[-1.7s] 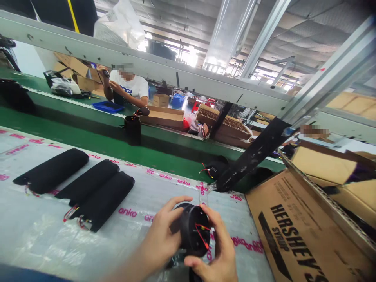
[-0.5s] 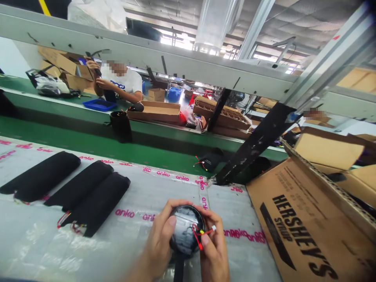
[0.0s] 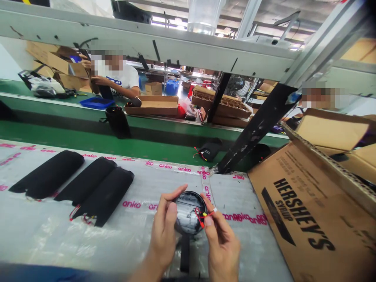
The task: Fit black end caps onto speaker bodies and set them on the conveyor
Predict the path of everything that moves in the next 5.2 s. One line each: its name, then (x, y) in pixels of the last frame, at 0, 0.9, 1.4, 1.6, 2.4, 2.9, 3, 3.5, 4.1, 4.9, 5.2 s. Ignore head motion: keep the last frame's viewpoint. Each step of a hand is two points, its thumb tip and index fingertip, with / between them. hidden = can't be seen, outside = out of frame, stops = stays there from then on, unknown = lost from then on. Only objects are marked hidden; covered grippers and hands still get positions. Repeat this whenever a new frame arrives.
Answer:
black cylindrical speaker body: (187, 219) (194, 216) (191, 222) (190, 222) (186, 218) (182, 218) (182, 218) (170, 200) (149, 128) stops
black end cap with strap: (190, 212) (200, 210) (197, 219) (196, 220) (187, 212) (182, 213) (182, 214) (182, 187) (149, 117) stops
black cylindrical speaker body: (210, 149) (210, 149) (210, 149) (210, 149) (210, 149) (210, 149) (210, 149) (210, 149) (200, 163) (190, 176) (187, 205)
left hand: (172, 201)/(182, 194) (176, 196)/(190, 192) (181, 246)/(191, 190) (184, 244)/(192, 191) (179, 198)/(193, 196) (179, 198)/(192, 197) (179, 198)/(192, 196) (147, 175)/(165, 167) (164, 183)/(165, 188) (174, 194)/(170, 171) (187, 226)/(186, 182)
right hand: (205, 215)/(202, 202) (205, 214)/(201, 209) (205, 212)/(200, 206) (204, 212)/(198, 204) (192, 235)/(201, 207) (197, 235)/(203, 208) (200, 234)/(205, 209) (176, 211)/(181, 188) (156, 133)/(157, 130) (187, 183)/(197, 162) (183, 226)/(193, 194)

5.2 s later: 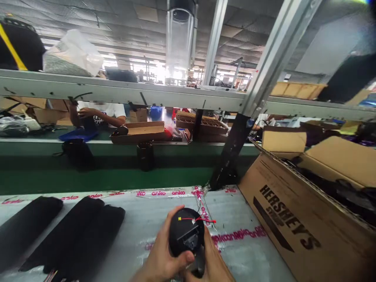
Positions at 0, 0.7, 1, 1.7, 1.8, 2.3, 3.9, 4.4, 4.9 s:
black cylindrical speaker body: (187, 235) (184, 240) (183, 238) (184, 240) (184, 239) (184, 242) hidden (183, 243) (193, 243)
black end cap with strap: hidden hidden hidden hidden hidden hidden hidden (235, 258) (227, 238)
left hand: (190, 260)/(182, 208) (188, 227)/(194, 216) (190, 230)/(188, 209) (188, 227)/(187, 226) (181, 215)/(176, 230) (183, 222)/(180, 226) unknown
right hand: (186, 264)/(191, 221) (214, 218)/(204, 214) (195, 208)/(194, 214) (193, 215)/(190, 217) (192, 216)/(189, 217) (194, 217)/(194, 225) unknown

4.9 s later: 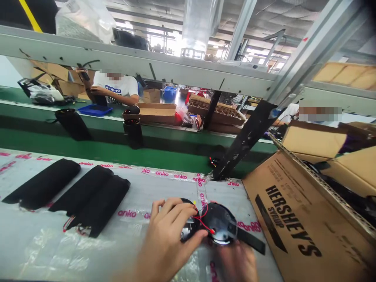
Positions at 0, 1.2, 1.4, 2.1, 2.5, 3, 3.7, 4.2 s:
black cylindrical speaker body: (188, 220) (192, 222) (192, 223) (185, 224) (173, 219) (179, 224) (180, 226) (182, 226)
black end cap with strap: (220, 224) (221, 210) (222, 215) (207, 217) (188, 216) (180, 219) (182, 221) (184, 220)
left hand: (202, 226)/(199, 215) (200, 214)/(207, 216) (201, 214)/(207, 219) (195, 213)/(199, 217) (186, 220)/(194, 208) (173, 206)/(185, 199) (165, 218)/(171, 204) (172, 205)/(188, 200)
right hand: (232, 224)/(205, 206) (236, 224)/(224, 191) (229, 237)/(225, 200) (214, 235)/(212, 200) (185, 244)/(202, 196) (191, 240)/(203, 189) (197, 227)/(195, 213) (189, 247)/(196, 217)

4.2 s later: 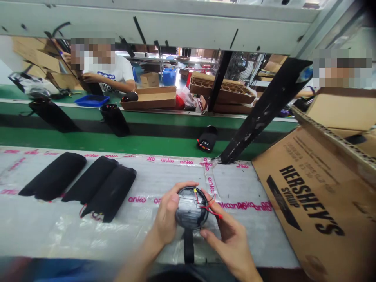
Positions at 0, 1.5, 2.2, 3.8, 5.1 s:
black cylindrical speaker body: (190, 213) (147, 123) stops
black end cap with strap: (192, 208) (147, 109) stops
black cylindrical speaker body: (207, 139) (193, 139) (179, 181) (188, 210) hidden
left hand: (178, 192)/(195, 186) (163, 161)/(168, 169) (192, 200)/(181, 163) (185, 180)/(189, 187) unknown
right hand: (198, 230)/(205, 201) (176, 129)/(177, 124) unknown

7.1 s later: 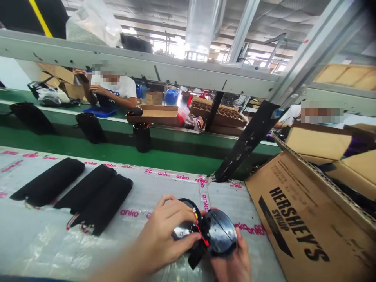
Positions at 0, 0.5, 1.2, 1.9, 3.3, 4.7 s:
black cylindrical speaker body: (186, 220) (183, 223) (183, 222) (184, 220) (172, 224) (182, 227)
black end cap with strap: (219, 233) (219, 236) (212, 230) (209, 237) (183, 228) (183, 219)
left hand: (198, 232)/(200, 227) (200, 218)/(199, 216) (198, 221)/(204, 222) (198, 224)/(204, 223) (183, 216)/(188, 212) (170, 213)/(178, 204)
right hand: (235, 224)/(210, 210) (246, 244)/(226, 212) (238, 230)/(217, 204) (208, 249)/(214, 204) (183, 256)/(203, 206) (197, 227)/(196, 210)

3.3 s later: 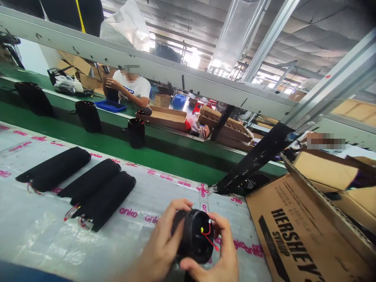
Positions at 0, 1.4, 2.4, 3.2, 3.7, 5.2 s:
black cylindrical speaker body: (180, 230) (189, 236) (195, 224) (192, 228) (190, 166) (180, 145)
black end cap with strap: (198, 237) (196, 228) (201, 215) (199, 221) (196, 156) (184, 135)
black cylindrical speaker body: (91, 180) (91, 180) (91, 180) (91, 180) (91, 180) (185, 196)
left hand: (187, 224)/(192, 221) (175, 219)/(182, 210) (180, 207)/(192, 208) (181, 207)/(191, 210) (165, 173)/(170, 180) unknown
right hand: (187, 266)/(207, 217) (200, 238)/(200, 220) (197, 237)/(197, 222) (197, 244)/(200, 218) (182, 174)/(192, 163) (175, 206)/(194, 179)

